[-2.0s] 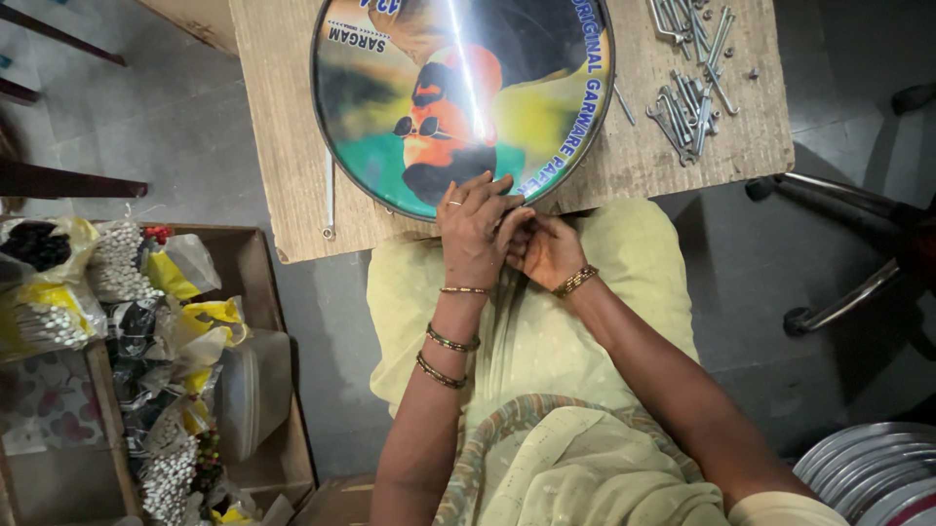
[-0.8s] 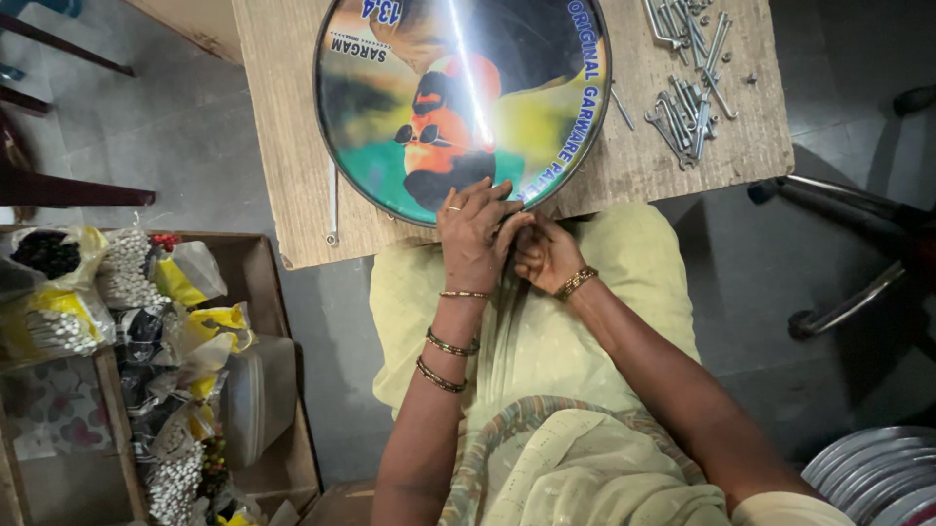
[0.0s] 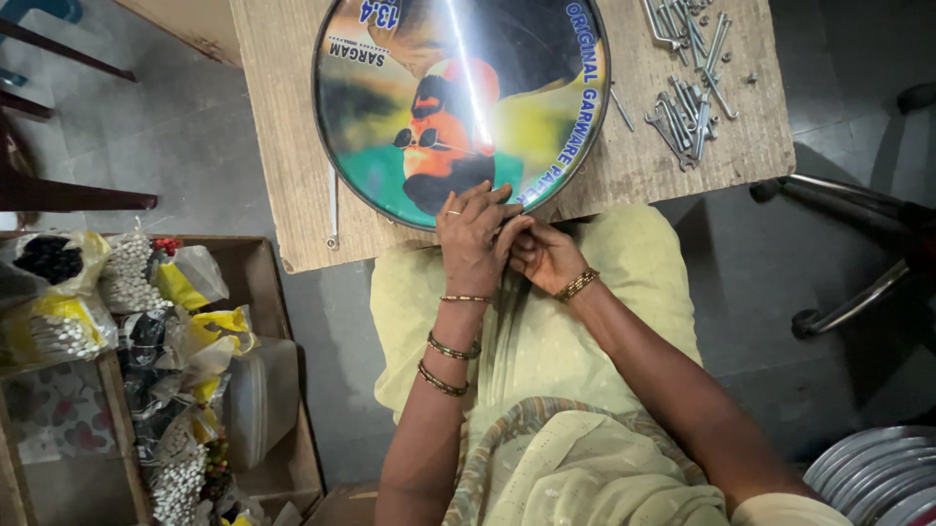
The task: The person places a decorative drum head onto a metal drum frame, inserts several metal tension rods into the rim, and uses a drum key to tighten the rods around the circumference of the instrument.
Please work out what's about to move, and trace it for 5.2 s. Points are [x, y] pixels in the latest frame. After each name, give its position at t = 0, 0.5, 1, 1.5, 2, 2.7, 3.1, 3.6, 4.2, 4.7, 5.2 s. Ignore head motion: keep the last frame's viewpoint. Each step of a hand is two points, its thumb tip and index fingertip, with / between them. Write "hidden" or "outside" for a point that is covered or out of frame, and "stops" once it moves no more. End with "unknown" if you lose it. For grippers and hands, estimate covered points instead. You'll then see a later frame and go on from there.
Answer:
metal drum with printed head: [461, 88] [462, 87] [461, 87] [463, 85] [466, 84] [470, 89] [478, 78] [484, 78] [483, 77] [475, 78] [476, 82]
hooked metal tension rod: hidden hidden hidden hidden hidden hidden hidden hidden [723, 99] [617, 179] [600, 210]
left hand: [526, 219]/[516, 208] [527, 220]/[517, 209] [526, 219]/[516, 208] [526, 220]/[515, 209] [527, 221]/[517, 209] [427, 239]/[418, 219] [540, 229]/[524, 177] [541, 221]/[529, 172] [538, 219]/[528, 170] [542, 203]/[563, 157] [486, 226]/[517, 191]
right hand: [536, 219]/[532, 230] [530, 217]/[529, 229] [530, 216]/[528, 231] [528, 217]/[527, 229] [528, 219]/[526, 228] [697, 171]/[685, 169] [720, 133]/[714, 131] [686, 93]/[693, 88] [714, 105]/[731, 96] [643, 192]/[626, 193] [606, 238]/[598, 233]

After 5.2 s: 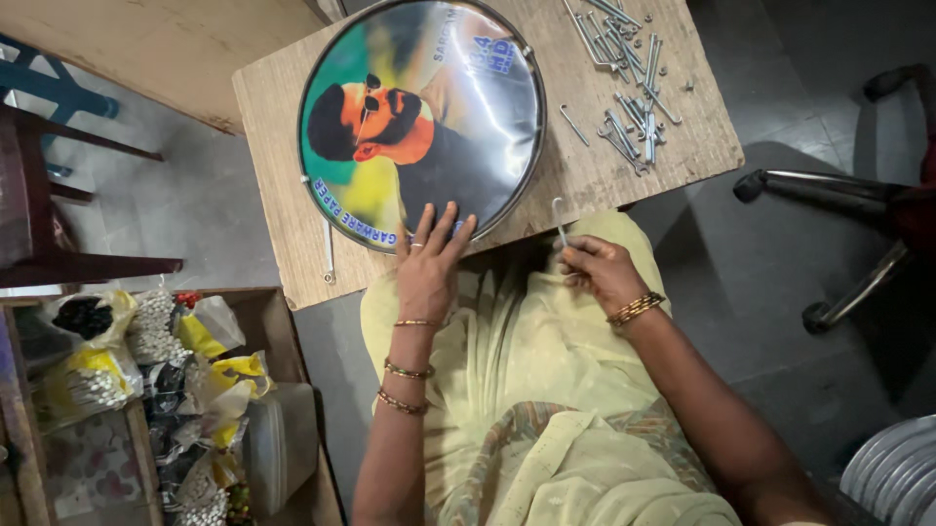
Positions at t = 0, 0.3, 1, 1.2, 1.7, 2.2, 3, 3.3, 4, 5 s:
hooked metal tension rod: [560, 226] [537, 246] [529, 248] [532, 247] [527, 238] [517, 230] [509, 226] hidden hidden [508, 227]
left hand: [449, 250]/[471, 216] [421, 265]/[446, 227] [423, 269]/[445, 229] [425, 266]/[445, 229] [423, 268]/[443, 228] [423, 269]/[445, 229] [489, 254]/[479, 225] [512, 235]/[504, 222] [509, 230]/[507, 225] [487, 232]/[492, 210]
right hand: [569, 251]/[562, 248] [543, 269]/[548, 270] [533, 263]/[539, 262] [540, 261]/[540, 260] [540, 256]/[540, 248] [524, 241]/[521, 229] [515, 232]/[517, 220] stops

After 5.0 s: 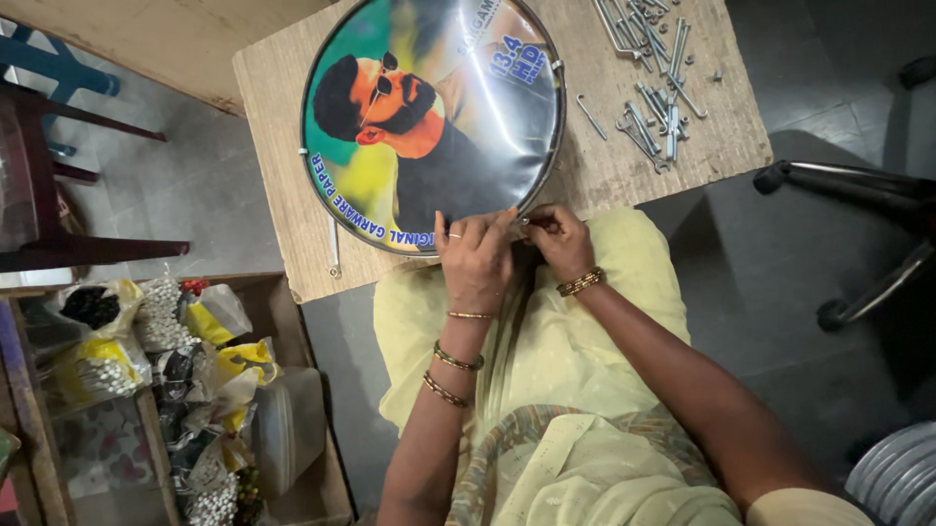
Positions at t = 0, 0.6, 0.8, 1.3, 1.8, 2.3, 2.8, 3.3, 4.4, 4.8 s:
metal drum with printed head: [434, 121] [430, 122] [429, 123] [430, 121] [427, 123] [411, 117] [407, 118] [415, 117] [420, 127] [421, 126]
right hand: [530, 227]/[533, 217] [532, 213]/[523, 220] [540, 215]/[526, 226] [534, 208]/[527, 222] [542, 210]/[528, 225] [540, 195]/[527, 198] [540, 192]/[529, 190] [538, 189]/[527, 198] [546, 196]/[535, 204] [550, 194]/[543, 205]

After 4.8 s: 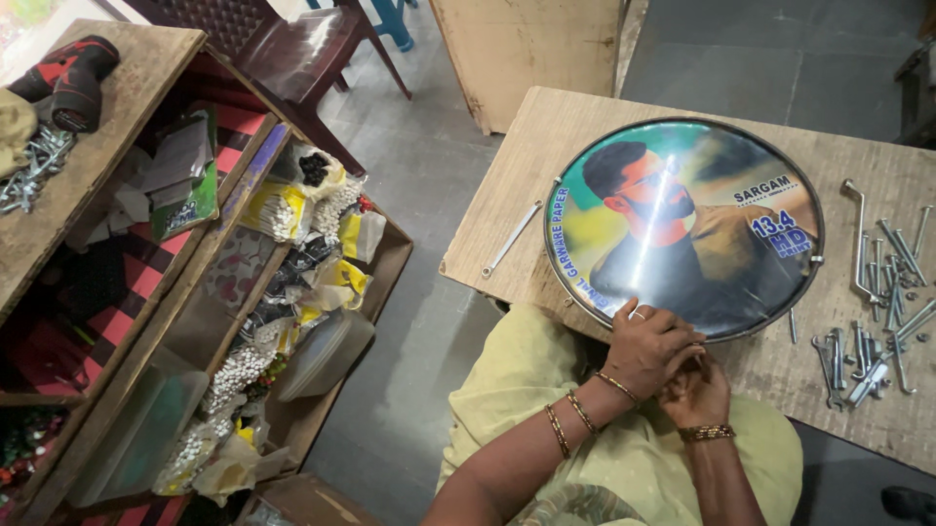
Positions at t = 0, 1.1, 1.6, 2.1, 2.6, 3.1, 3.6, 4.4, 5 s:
left hand: [698, 352]/[697, 339] [699, 354]/[699, 342] [699, 355]/[699, 343] [700, 355]/[698, 343] [699, 356]/[699, 344] [699, 356]/[700, 345] [699, 357]/[699, 346] [702, 357]/[699, 348] [578, 215]/[551, 195]

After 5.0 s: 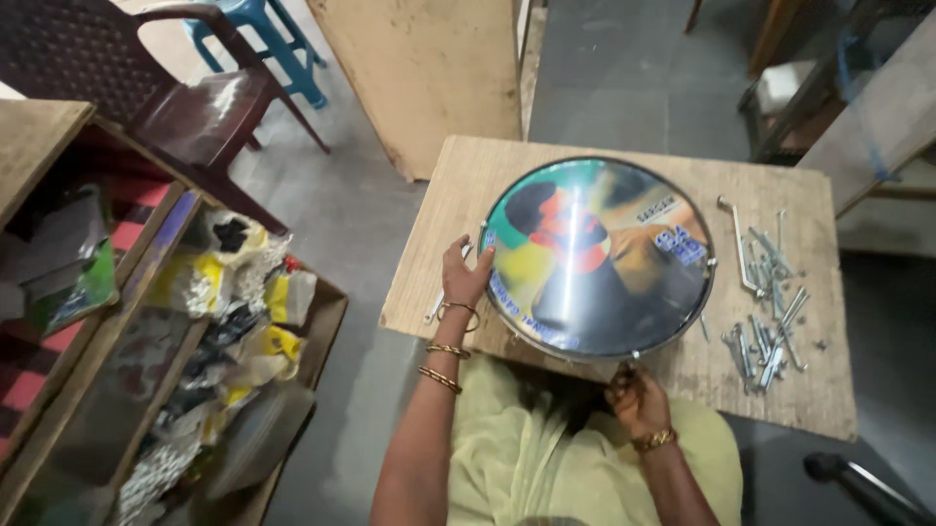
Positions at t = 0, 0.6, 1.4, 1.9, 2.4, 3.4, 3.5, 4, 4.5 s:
metal drum with printed head: [597, 260] [594, 275] [587, 320] [564, 331] [560, 324] [556, 303] [558, 306] [557, 301] [562, 311]
hooked metal tension rod: [635, 359] [667, 357] [614, 309] [585, 295] [555, 288] [548, 287] [548, 288] [545, 282] [560, 282]
left hand: [492, 251]/[465, 235] [487, 272]/[487, 265] [497, 372]/[525, 387] [478, 329]/[475, 299] [542, 298]/[518, 251] [532, 301]/[508, 259] [535, 301]/[511, 261] [531, 299]/[507, 258] [544, 281]/[523, 237]
right hand: [637, 360]/[626, 363] [671, 357]/[655, 360] [646, 337]/[662, 343] [614, 322]/[638, 328] [571, 317]/[606, 313] [580, 294]/[584, 283] [580, 292]/[585, 281] [581, 294]/[586, 277] [584, 301]/[591, 282]

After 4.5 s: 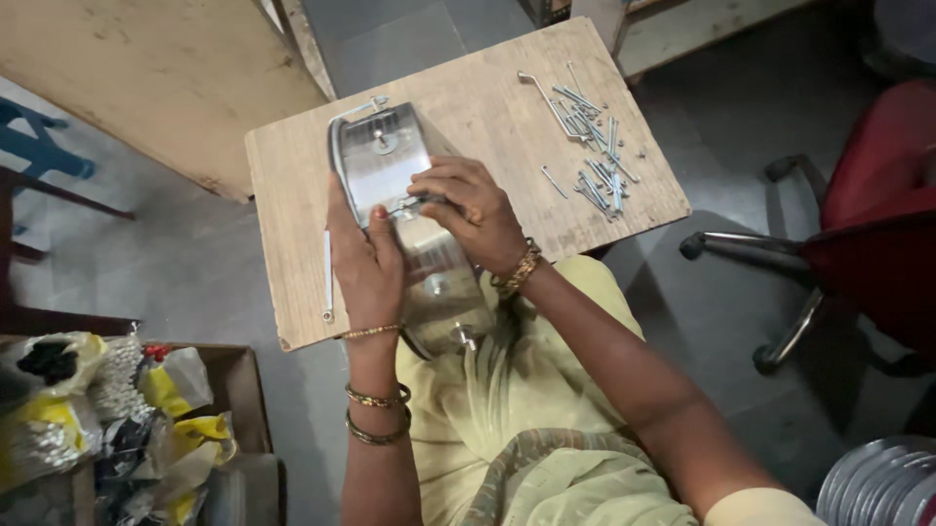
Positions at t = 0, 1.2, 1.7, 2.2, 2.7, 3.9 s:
metal drum with printed head: [409, 231] [418, 194] [411, 205] [406, 224] [403, 232] [393, 238]
hooked metal tension rod: hidden hidden [591, 187] [569, 247] [475, 301] [461, 297]
left hand: [376, 211]/[331, 178] [377, 211]/[360, 186] [374, 211]/[358, 180] [388, 274]/[341, 242] [394, 286]/[351, 252] [394, 288]/[349, 255]
right hand: [426, 211]/[420, 190] [591, 192]/[597, 189] [589, 193]/[584, 182] [583, 245]/[584, 233] [490, 307]/[494, 289] [494, 304]/[476, 282]

